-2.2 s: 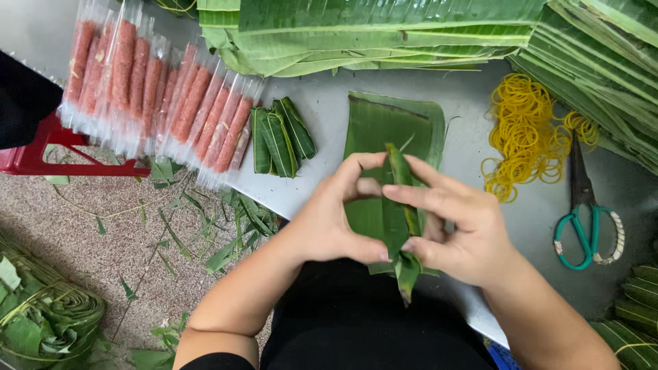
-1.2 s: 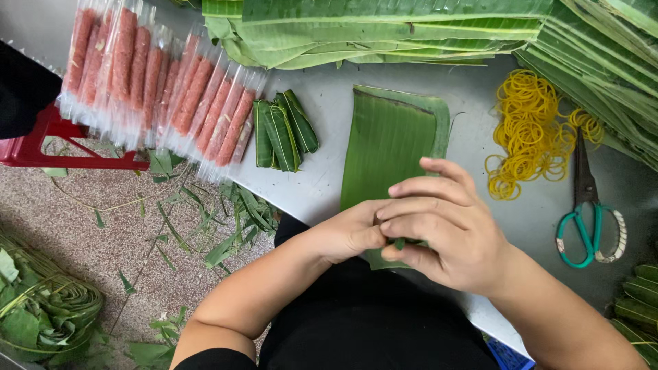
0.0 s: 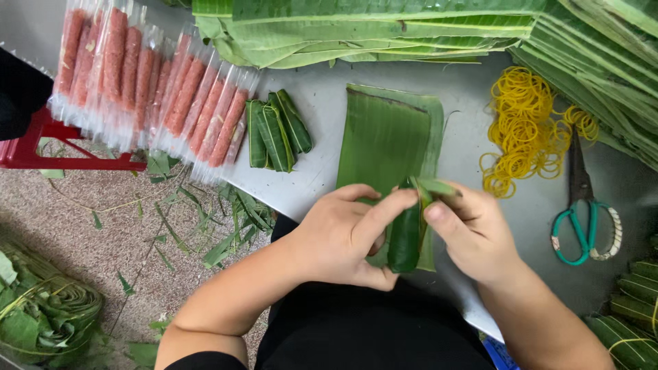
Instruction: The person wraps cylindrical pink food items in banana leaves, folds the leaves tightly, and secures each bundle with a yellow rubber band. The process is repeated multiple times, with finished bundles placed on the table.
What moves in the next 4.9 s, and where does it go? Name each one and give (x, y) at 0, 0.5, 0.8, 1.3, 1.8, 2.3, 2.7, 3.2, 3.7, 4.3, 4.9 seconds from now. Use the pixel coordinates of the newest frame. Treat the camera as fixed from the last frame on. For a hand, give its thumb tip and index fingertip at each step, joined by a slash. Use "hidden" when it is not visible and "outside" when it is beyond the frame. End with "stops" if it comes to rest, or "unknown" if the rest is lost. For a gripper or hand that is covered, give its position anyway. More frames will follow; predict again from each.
banana leaf bundle: (406, 228) (414, 248) (418, 230) (391, 220) (374, 206) (326, 167) (368, 208) (380, 211) (289, 169) (285, 109) (285, 109)
yellow rubber band: hidden hidden hidden (427, 178) (388, 192) (368, 201) (410, 181) (403, 227) (299, 170) hidden hidden
large green banana leaf: (389, 8) (389, 8) (389, 8) (389, 8) (389, 8) (389, 8) (389, 8) (389, 8) (389, 8) outside (447, 86)
left hand: (389, 267)/(410, 188) (391, 277)/(416, 204) (408, 264)/(412, 190) (373, 273)/(389, 169) (374, 246)/(367, 158) (323, 197)/(351, 136) (395, 241)/(353, 190) (382, 260)/(386, 163) (303, 216)/(291, 129) (291, 160)/(270, 108) (299, 89)/(311, 79)
right hand: (428, 207)/(409, 189) (425, 219)/(419, 209) (439, 193)/(425, 186) (449, 174)/(456, 169) (415, 218)/(406, 215) (383, 266)/(381, 252) (403, 202)/(392, 152) (410, 212)/(390, 176) (378, 118)/(379, 107) outside (462, 158)/(442, 149)

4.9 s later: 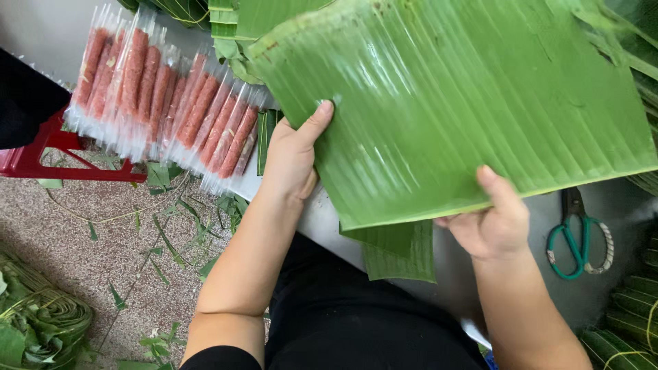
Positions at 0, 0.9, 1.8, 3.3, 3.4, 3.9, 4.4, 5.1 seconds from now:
large green banana leaf: (463, 108) (570, 116) (454, 113) (356, 155) (307, 165) (131, 175) (401, 170) (380, 235)
torn banana leaf sheet: hidden (399, 172) (406, 113) stops
left hand: (320, 105)/(330, 96) (379, 166)/(337, 114) (266, 118)/(289, 104) (329, 182)/(330, 161) (273, 158)/(277, 139) (146, 178)/(132, 137) (368, 227)/(360, 211) (374, 245)/(375, 173)
right hand: (472, 175)/(453, 166) (491, 211)/(471, 220) (457, 195)/(446, 193) (393, 195)/(371, 187) (433, 180)/(418, 173) (322, 255)/(321, 202) (416, 188)/(401, 179) (389, 218)/(404, 210)

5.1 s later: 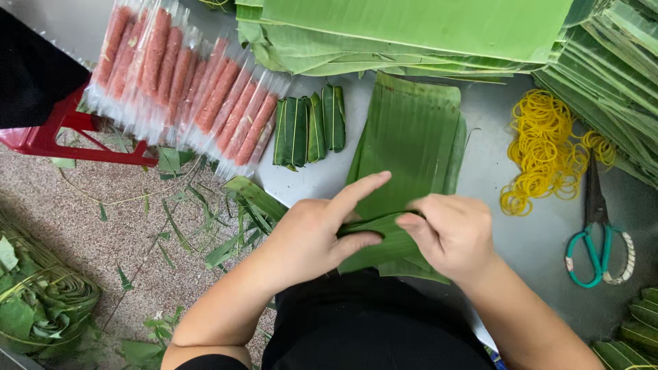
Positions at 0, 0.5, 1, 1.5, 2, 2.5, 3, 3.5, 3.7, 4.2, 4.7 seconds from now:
banana leaf bundle: hidden hidden hidden hidden hidden (402, 189) (403, 172) (403, 146) (405, 145) (410, 200) (404, 200)
large green banana leaf: (382, 234) (397, 168) (403, 167) (402, 166) (409, 163) (404, 156) (408, 147) (403, 138) (402, 138) hidden hidden
torn banana leaf sheet: (411, 139) (411, 139) (411, 139) (411, 139) (411, 139) (411, 139) (411, 139) (411, 139) (410, 172) (419, 143) (415, 133)
pink sausage in plastic sleeve: (217, 95) (215, 89) (212, 81) (389, 198) (411, 199) hidden hidden hidden hidden hidden hidden
left hand: (377, 244)/(379, 170) (214, 99)/(204, 93) (220, 95)/(198, 75) (359, 188)/(376, 188) (383, 204)/(377, 196) (388, 196)/(396, 176) (396, 183)/(393, 169) (398, 210)/(402, 194) (386, 252)/(400, 235) (401, 200)/(396, 194) (397, 218)/(398, 196)
right hand: (393, 217)/(409, 209) (390, 215)/(373, 196) (381, 223)/(379, 198) (416, 219)/(408, 214) (413, 209)/(426, 205) (413, 203)/(415, 187) (412, 190)/(412, 173) (419, 166)/(418, 138) (419, 170)/(415, 143) (426, 214)/(421, 194) (413, 216)/(412, 192)

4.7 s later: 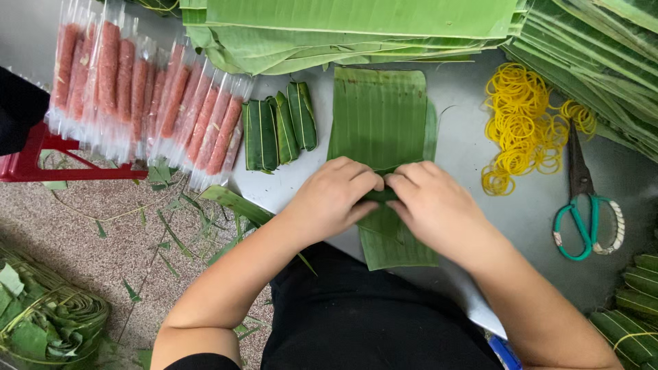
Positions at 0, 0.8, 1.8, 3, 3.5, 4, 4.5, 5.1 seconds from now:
banana leaf bundle: (382, 191) (381, 140) (378, 167) (350, 193) (372, 207) (406, 221) (393, 233) (388, 227)
torn banana leaf sheet: (380, 123) (383, 101) hidden hidden hidden hidden hidden hidden
left hand: (377, 210)/(375, 188) (378, 150)/(375, 130) (382, 187)/(382, 138) (370, 202)/(348, 158) (379, 214)/(370, 155) (384, 266)/(396, 171) (388, 235)/(403, 193) (389, 243)/(390, 186)
right hand: (394, 207)/(391, 183) (395, 159)/(390, 138) (403, 171)/(396, 126) (645, 170)/(638, 144) (380, 251)/(376, 201) (403, 255)/(413, 190) (389, 246)/(388, 209) (401, 234)/(398, 201)

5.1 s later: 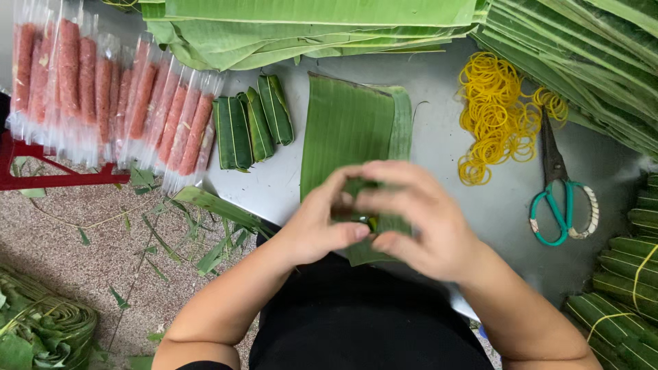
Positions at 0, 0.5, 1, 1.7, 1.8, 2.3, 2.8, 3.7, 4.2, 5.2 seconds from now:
banana leaf bundle: (366, 219) (397, 225) (369, 201) (338, 204) (337, 220) (343, 178) (326, 203) (331, 226) (307, 87) (307, 87)
yellow rubber band: hidden hidden hidden (379, 183) (389, 191) (357, 185) (370, 198) (339, 225) hidden hidden
left hand: (369, 236)/(370, 177) (378, 258)/(393, 184) (369, 239)/(355, 167) (330, 252)/(364, 161) (336, 267)/(365, 169) (357, 228)/(362, 127) (375, 220)/(312, 172) (344, 265)/(349, 170) (266, 248)/(277, 228) (300, 132)/(306, 110)
right hand: (378, 226)/(374, 193) (401, 191)/(399, 184) (492, 133)/(501, 120) (387, 186)/(383, 188) (404, 170)/(393, 180) (368, 227)/(381, 223) (421, 182)/(380, 147) (402, 188)/(386, 184) (596, 17)/(599, 14) (360, 239)/(363, 210)

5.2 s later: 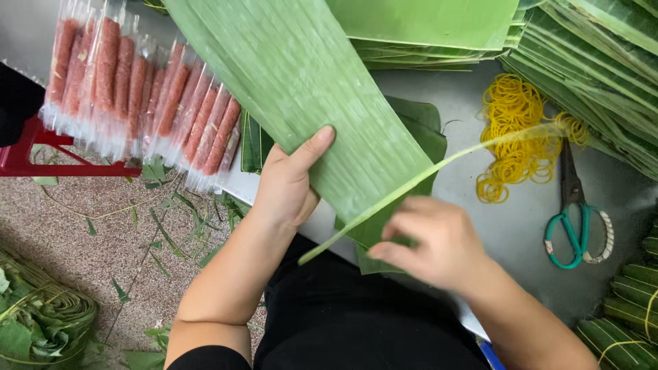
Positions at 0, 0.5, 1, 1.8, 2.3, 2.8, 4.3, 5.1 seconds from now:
banana leaf bundle: (360, 97) (360, 97) (360, 97) (360, 97) (365, 95) (293, 115) stops
yellow rubber band: hidden (367, 96) (367, 96) (367, 96) (366, 93) (295, 115) stops
long pale banana leaf: (308, 92) (318, 165) (339, 114) (86, 183) (154, 171) (397, 151) (448, 166) (399, 161)
thin banana leaf rib strip: (422, 177) (426, 208) (372, 238) (551, 135) hidden hidden hidden hidden
rectangular dark banana leaf piece: (416, 170) (416, 170) (416, 170) (416, 170) (416, 170) (416, 170) (393, 192) (371, 161)
left hand: (329, 139)/(333, 118) (262, 136)/(275, 118) (305, 162)/(353, 139) outside/(6, 147) (117, 187)/(123, 141) (329, 228)/(345, 206) (360, 213)/(337, 205) (233, 132)/(222, 122)
right hand: (378, 246)/(383, 219) (467, 184)/(445, 202) (380, 215)/(399, 215) (511, 147)/(479, 148) (364, 120)/(372, 81) (413, 156)/(371, 118) (500, 189)/(496, 173) (380, 220)/(370, 202)

